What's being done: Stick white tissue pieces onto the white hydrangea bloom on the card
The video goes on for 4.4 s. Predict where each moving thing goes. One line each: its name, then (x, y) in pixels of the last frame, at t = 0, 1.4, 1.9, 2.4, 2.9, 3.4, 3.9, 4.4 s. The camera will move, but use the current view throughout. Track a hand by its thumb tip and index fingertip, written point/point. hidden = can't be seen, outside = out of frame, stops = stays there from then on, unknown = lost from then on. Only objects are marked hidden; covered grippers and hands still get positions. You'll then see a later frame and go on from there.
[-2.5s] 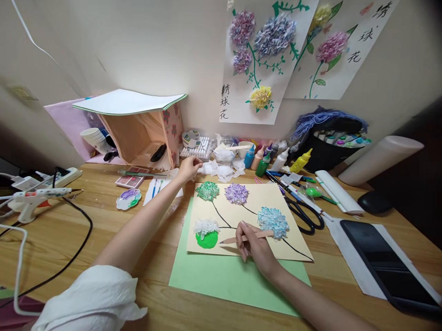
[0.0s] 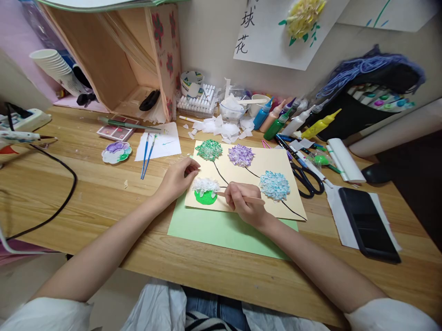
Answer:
pointed wooden craft stick: (240, 198) (242, 196) (239, 192) (240, 189) (222, 184) (243, 192) (246, 190) (247, 190)
left hand: (197, 171)/(200, 170) (197, 172)/(200, 170) (198, 172)/(200, 170) (198, 173)/(200, 171) (198, 172)/(199, 170) (195, 146)/(197, 148) (231, 128)/(229, 126) (230, 123)/(228, 124)
right hand: (231, 185)/(229, 206) (232, 183)/(230, 205) (231, 180)/(229, 201) (231, 175)/(227, 196) (211, 170)/(222, 194) (242, 175)/(236, 199) (248, 173)/(236, 196) (249, 173)/(238, 197)

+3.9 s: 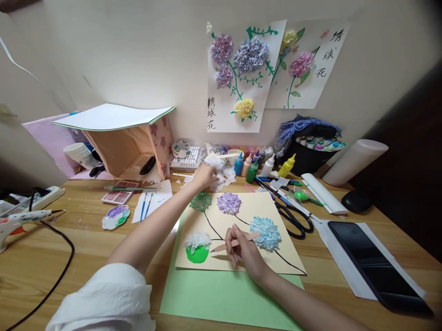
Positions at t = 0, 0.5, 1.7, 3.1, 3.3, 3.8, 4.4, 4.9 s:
pointed wooden craft stick: (235, 242) (236, 242) (241, 253) (218, 229) (223, 236) (227, 252) (221, 245) (222, 238)
white tissue piece: hidden (218, 172) (204, 247) (200, 240) stops
left hand: (218, 179)/(216, 177) (216, 175)/(215, 176) (200, 247)/(201, 238) (187, 230)/(192, 227) stops
right hand: (233, 224)/(229, 250) (234, 224)/(230, 250) (238, 238)/(233, 261) (208, 217)/(212, 239) (212, 222)/(216, 246) (214, 237)/(218, 260) (206, 237)/(211, 255) (212, 224)/(214, 248)

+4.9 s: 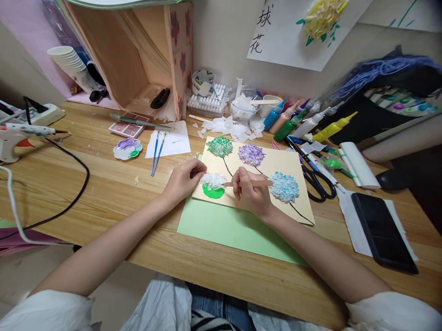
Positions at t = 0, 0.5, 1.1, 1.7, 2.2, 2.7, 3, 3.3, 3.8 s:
pointed wooden craft stick: (248, 184) (242, 190) (243, 192) (244, 190) (247, 188) (258, 189) stops
left hand: (202, 173)/(207, 172) (204, 173)/(207, 172) (203, 174)/(207, 172) (203, 173)/(207, 172) (203, 174)/(207, 172) (205, 160)/(207, 159) (220, 125)/(217, 128) (227, 123)/(224, 117) (233, 115)/(222, 115)
right hand: (239, 168)/(235, 192) (229, 180)/(231, 200) (230, 181)/(232, 200) (232, 178)/(232, 200) (239, 172)/(234, 195) (257, 170)/(248, 197) (261, 174)/(249, 199) stops

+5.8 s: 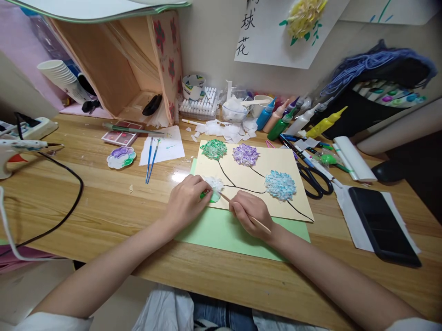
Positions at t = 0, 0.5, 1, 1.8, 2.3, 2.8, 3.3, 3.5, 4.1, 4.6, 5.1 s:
pointed wooden craft stick: (245, 213) (237, 215) (238, 195) (240, 198) (237, 193) (240, 190) (251, 200) stops
left hand: (209, 191)/(209, 194) (209, 190)/(209, 192) (196, 177)/(199, 176) (196, 178)/(200, 178) (196, 178)/(200, 178) (196, 178)/(200, 178) (200, 139)/(201, 140) (207, 126)/(207, 124) (210, 131)/(209, 128) (208, 120)/(209, 124) (211, 113)/(211, 116)
right hand: (234, 203)/(232, 216) (224, 205)/(223, 214) (224, 184)/(227, 201) (226, 186)/(228, 205) (225, 182)/(228, 201) (228, 177)/(229, 196) (247, 182)/(243, 207) stops

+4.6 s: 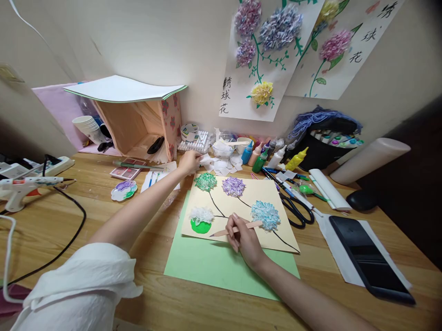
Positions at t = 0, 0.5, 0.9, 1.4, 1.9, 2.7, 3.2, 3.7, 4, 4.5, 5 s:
pointed wooden craft stick: (236, 229) (236, 228) (235, 229) (238, 236) (225, 239) (222, 212) (228, 221) (235, 220) stops
white tissue piece: (204, 159) (206, 155) (205, 192) (205, 224) (203, 222) (202, 220) (201, 220) hidden hidden hidden hidden
white tissue piece: hidden hidden hidden hidden hidden hidden hidden hidden hidden (191, 170) (194, 235)
left hand: (202, 157)/(203, 160) (204, 152)/(205, 155) (199, 187)/(198, 191) (200, 227)/(200, 229) (200, 217)/(200, 217) (191, 207)/(194, 205) (191, 207)/(194, 205) (191, 172)/(191, 174) (196, 171)/(197, 171) (190, 161)/(189, 165) (199, 229)/(198, 231)
right hand: (233, 213)/(231, 235) (232, 213)/(230, 235) (232, 213)/(230, 235) (232, 222)/(227, 240) (214, 232)/(216, 245) (210, 202)/(213, 221) (219, 207)/(220, 229) (232, 205)/(225, 223) (230, 206)/(223, 224) (232, 205)/(224, 221) (235, 205)/(227, 222)

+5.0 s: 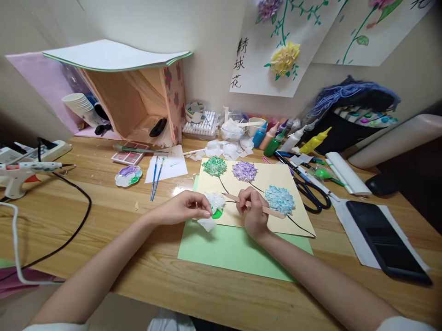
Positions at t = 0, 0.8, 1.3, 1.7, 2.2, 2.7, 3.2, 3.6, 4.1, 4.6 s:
pointed wooden craft stick: (253, 205) (240, 220) (238, 214) (225, 192) (252, 207) (250, 203) (251, 204) (252, 203) (251, 204) (263, 229)
white tissue piece: (207, 222) (212, 207) (213, 206) (212, 205) (215, 204) hidden hidden hidden hidden hidden
white tissue piece: hidden hidden hidden hidden hidden hidden (200, 146) (185, 133) (214, 203) (221, 219)
left hand: (213, 215)/(212, 217) (209, 198)/(210, 196) (198, 188)/(200, 187) (197, 189)/(200, 187) (198, 189)/(200, 189) (197, 155)/(196, 154) (198, 150)/(197, 152) (185, 137)/(184, 134) (209, 210)/(206, 202) (218, 222)/(218, 216)
right hand: (253, 191)/(242, 207) (228, 209)/(227, 225) (227, 203)/(226, 219) (215, 181)/(220, 202) (242, 192)/(238, 213) (251, 187)/(244, 207) (251, 187)/(245, 208) (251, 187)/(245, 209) (251, 188)/(246, 209) (262, 212)/(250, 233)

